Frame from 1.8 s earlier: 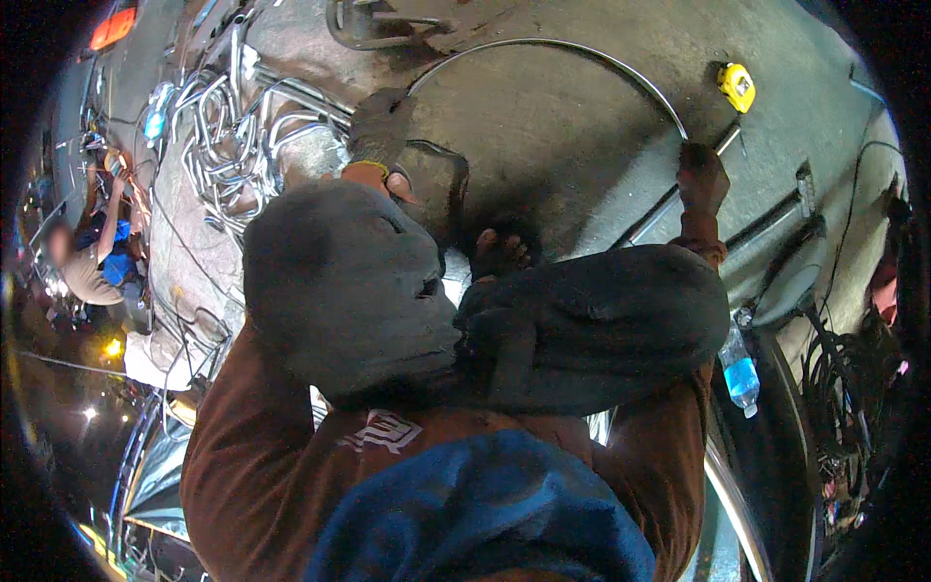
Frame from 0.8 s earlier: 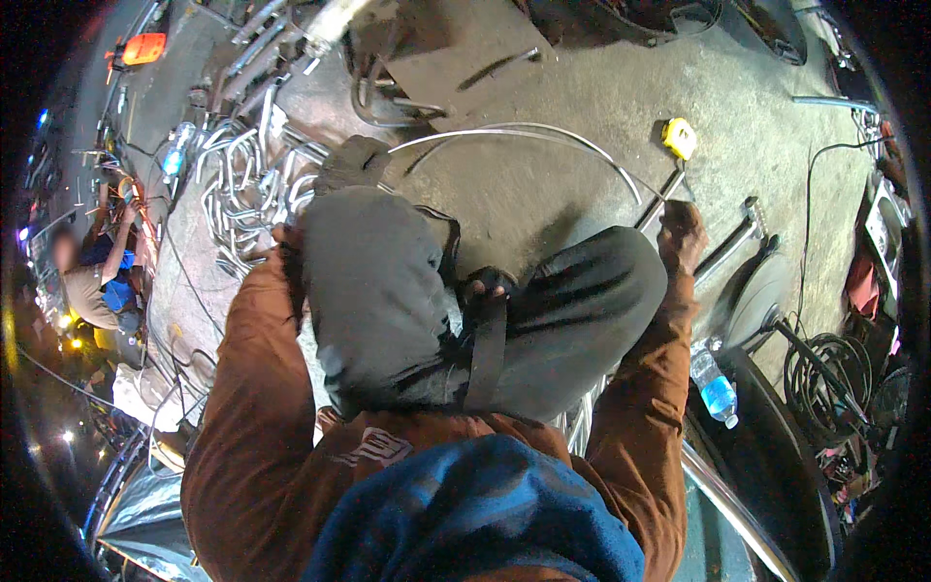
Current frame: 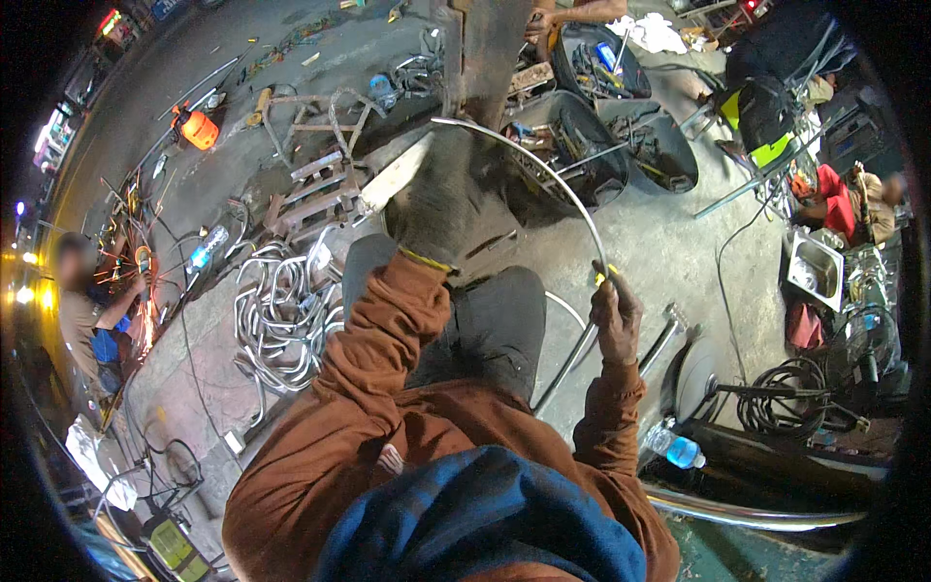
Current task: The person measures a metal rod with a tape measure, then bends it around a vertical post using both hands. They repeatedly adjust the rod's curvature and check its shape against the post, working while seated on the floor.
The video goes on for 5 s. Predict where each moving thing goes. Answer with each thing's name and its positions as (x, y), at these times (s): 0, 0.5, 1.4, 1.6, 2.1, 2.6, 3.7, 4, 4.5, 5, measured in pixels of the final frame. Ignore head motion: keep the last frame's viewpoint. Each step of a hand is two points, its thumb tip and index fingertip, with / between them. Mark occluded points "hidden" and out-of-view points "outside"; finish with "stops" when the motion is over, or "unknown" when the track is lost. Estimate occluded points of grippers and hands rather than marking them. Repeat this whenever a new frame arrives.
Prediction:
curved thin metal rod: (553, 175) (582, 199) (548, 241) (547, 255) (540, 251) (526, 224) (518, 211) (530, 186) (520, 188) (536, 200)
left hand: (478, 138)/(482, 135) (530, 136)/(507, 118) (511, 146)/(518, 147) (539, 216)/(540, 206) (488, 428)/(500, 414) (482, 404)/(485, 380) (474, 380)/(473, 362) (546, 370)/(539, 350) (498, 368)/(493, 347) (544, 373)/(544, 354)
right hand: (608, 285)/(598, 270) (609, 282)/(597, 269) (546, 292)/(531, 270) (547, 284)/(531, 268) (541, 275)/(519, 275) (528, 204)/(519, 174) (518, 179)/(511, 158) (520, 163)/(506, 149) (518, 167)/(505, 157) (556, 280)/(548, 260)

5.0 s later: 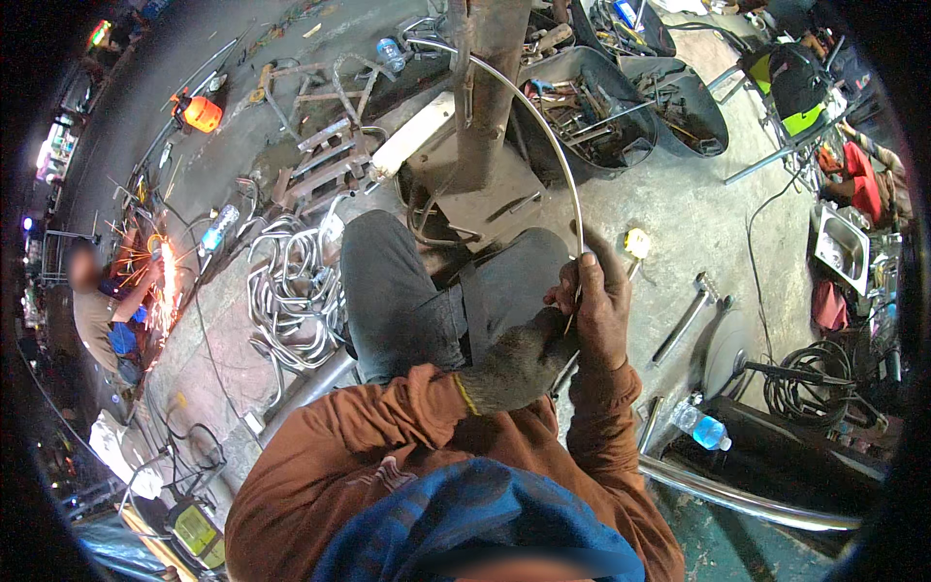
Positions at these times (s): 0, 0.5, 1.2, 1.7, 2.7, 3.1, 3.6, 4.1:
curved thin metal rod: (561, 157) (559, 137) (570, 136) (740, 238) (485, 193) (539, 186) (560, 204) (646, 175)
left hand: (573, 352)/(573, 330) (577, 346)/(592, 340) (611, 327)/(611, 343) (577, 244)/(593, 230) (322, 173)/(343, 171) (353, 223)/(383, 213) (392, 261)/(413, 249) (604, 361)/(616, 357)
right hand: (587, 248)/(577, 225) (586, 208)/(569, 198) (607, 201)/(588, 189) (732, 367)/(715, 352) (630, 134)/(610, 119) (573, 160)/(570, 137) (595, 164)/(590, 142) (642, 160)/(633, 134)

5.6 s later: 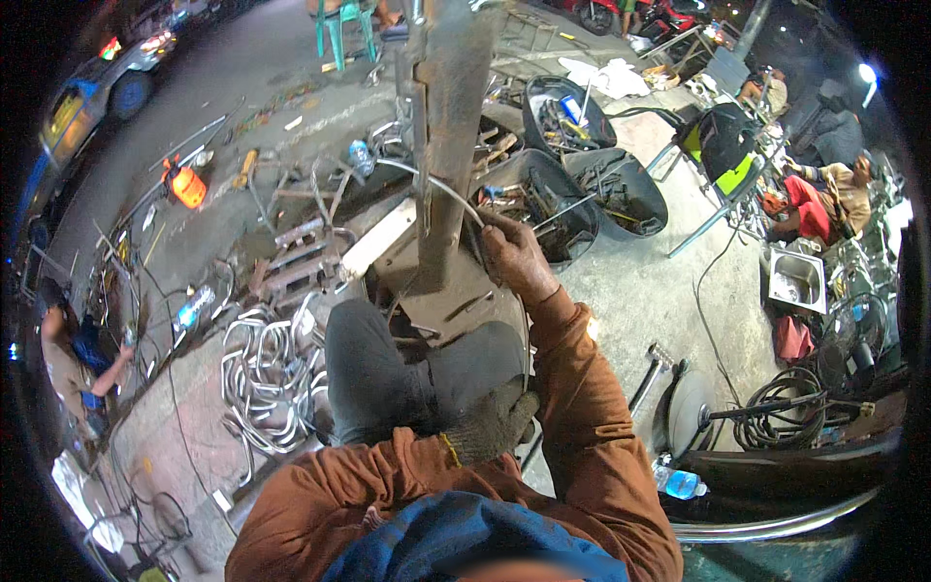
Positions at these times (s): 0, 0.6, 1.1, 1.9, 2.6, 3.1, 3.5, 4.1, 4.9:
curved thin metal rod: (495, 244) (504, 256) (483, 241) (478, 230) (515, 227) (511, 258) (511, 267) (516, 254) (510, 250)
left hand: (532, 421)/(528, 409) (532, 398)/(529, 399) (470, 423)/(473, 410) (483, 412)/(488, 397) (578, 377)/(575, 379) (549, 421)/(550, 419) (507, 453)/(519, 431) (527, 426)/(521, 415) (542, 425)/(535, 415)
right hand: (485, 227)/(473, 219) (485, 227)/(471, 218) (482, 236)/(474, 223) (474, 225)/(458, 221) (501, 214)/(488, 210) (511, 255)/(498, 253) (507, 258)/(492, 255) (493, 223)/(479, 212) (496, 222)/(481, 210)

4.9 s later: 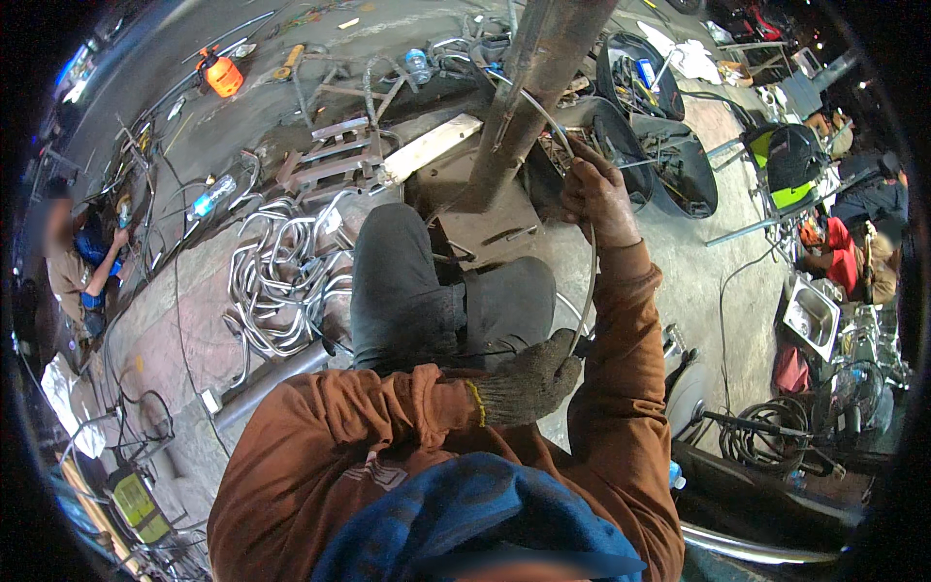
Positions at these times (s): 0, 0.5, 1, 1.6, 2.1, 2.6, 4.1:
curved thin metal rod: (585, 189) (585, 174) (601, 172) (584, 161) (601, 158) (608, 159) (590, 170)
left hand: (571, 376)/(565, 364) (583, 363)/(572, 347) (577, 350)/(574, 348) (560, 347)/(571, 328) (597, 337)/(590, 339) (595, 349)/(601, 331) (553, 348)/(547, 335)
right hand: (577, 156)/(561, 140) (582, 155)/(574, 153) (586, 159)/(577, 150) (583, 147)/(569, 147) (594, 169)/(588, 161) (612, 163)/(607, 154) (587, 176)/(577, 159)

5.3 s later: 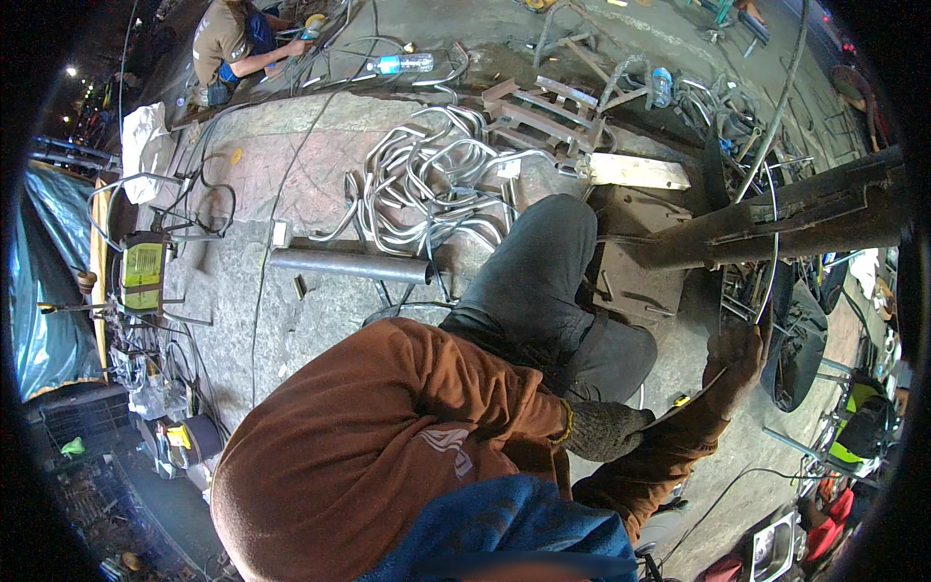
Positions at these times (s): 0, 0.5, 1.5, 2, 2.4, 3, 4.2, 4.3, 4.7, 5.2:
curved thin metal rod: (759, 314) (760, 315) (754, 319) (756, 315) (757, 316) (756, 317) (736, 322) (735, 322) (737, 336) (757, 458)
left hand: (637, 443)/(641, 437) (634, 440)/(637, 434) (654, 439)/(650, 436) (652, 439)/(648, 433) (652, 439)/(649, 435) (652, 438)/(649, 434) (614, 443)/(628, 433) (612, 439)/(627, 428) (635, 451)/(630, 447) (752, 322)/(775, 297)
right hand: (757, 327)/(764, 300) (756, 326)/(763, 298) (749, 325)/(751, 310) (752, 323)/(759, 300) (752, 324)/(759, 298) (748, 324)/(750, 319) (751, 309)/(748, 280) (750, 309)/(748, 280) (749, 308)/(748, 287) (745, 474)/(749, 453)

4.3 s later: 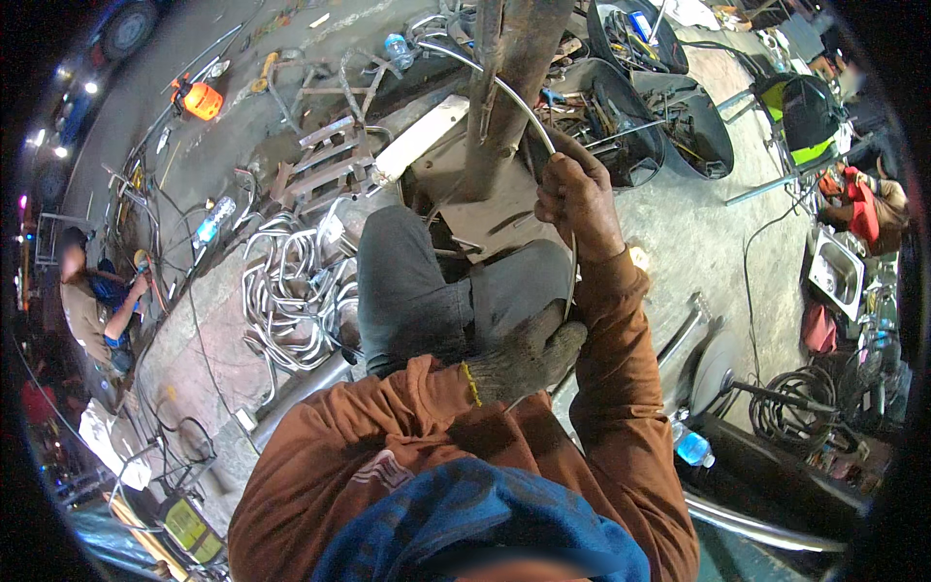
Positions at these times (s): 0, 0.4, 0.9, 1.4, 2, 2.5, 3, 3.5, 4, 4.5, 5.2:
curved thin metal rod: (561, 175) (573, 183) (712, 251) (567, 169) (534, 260) (527, 260) (526, 261) (534, 262) stops
left hand: (564, 357)/(568, 337) (588, 350)/(584, 350) (528, 176)/(526, 134) (434, 211)/(440, 186) (457, 277)/(456, 269) (453, 285)/(446, 278) (449, 293)/(441, 285) (442, 295)/(438, 286) stops
right hand: (557, 153)/(537, 133) (558, 153)/(545, 137) (713, 274)/(701, 252) (658, 242)/(653, 236) (605, 294)/(606, 289) (598, 293)/(601, 289) (609, 309)/(611, 305) (608, 318)/(612, 314) stops

